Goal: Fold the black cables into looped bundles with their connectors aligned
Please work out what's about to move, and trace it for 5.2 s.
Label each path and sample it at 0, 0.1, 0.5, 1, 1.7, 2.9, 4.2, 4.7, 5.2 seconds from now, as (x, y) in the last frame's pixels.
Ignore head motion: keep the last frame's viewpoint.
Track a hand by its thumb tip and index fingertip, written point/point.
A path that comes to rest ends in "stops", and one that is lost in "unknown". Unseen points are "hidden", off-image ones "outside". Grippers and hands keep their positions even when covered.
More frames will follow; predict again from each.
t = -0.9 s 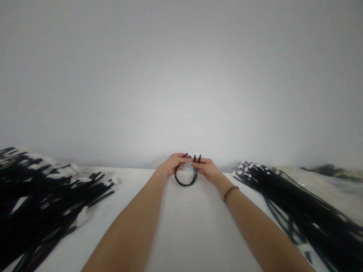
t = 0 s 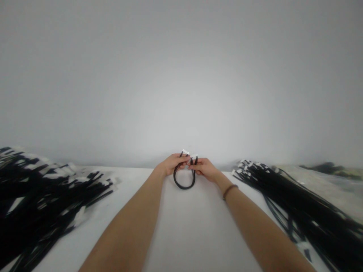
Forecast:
black multi-strand cable with white connectors: (184, 187) (184, 187) (184, 188) (184, 188) (184, 189) (187, 189) hidden (208, 202) (212, 207)
left hand: (191, 159)/(188, 162) (191, 159)/(188, 162) (191, 159)/(188, 162) (191, 160)/(190, 161) (192, 160)/(191, 162) (195, 163)/(194, 166) (183, 156)/(213, 159) (192, 157)/(193, 160) (193, 161)/(195, 163)
right hand: (189, 168)/(188, 165) (189, 168)/(188, 165) (189, 169)/(188, 166) (191, 163)/(189, 163) (192, 164)/(191, 164) (194, 159)/(193, 159) unknown

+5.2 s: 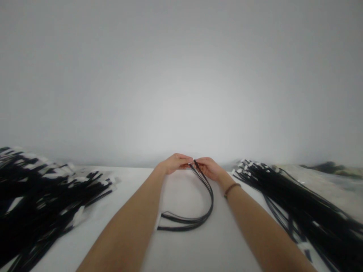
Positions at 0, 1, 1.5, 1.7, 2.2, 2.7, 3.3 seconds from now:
right hand: (196, 161)/(193, 164) (195, 163)/(193, 166) (195, 165)/(192, 165) (196, 166)/(193, 166) (194, 167)/(194, 166) (192, 164)/(190, 169) (191, 164)/(192, 171)

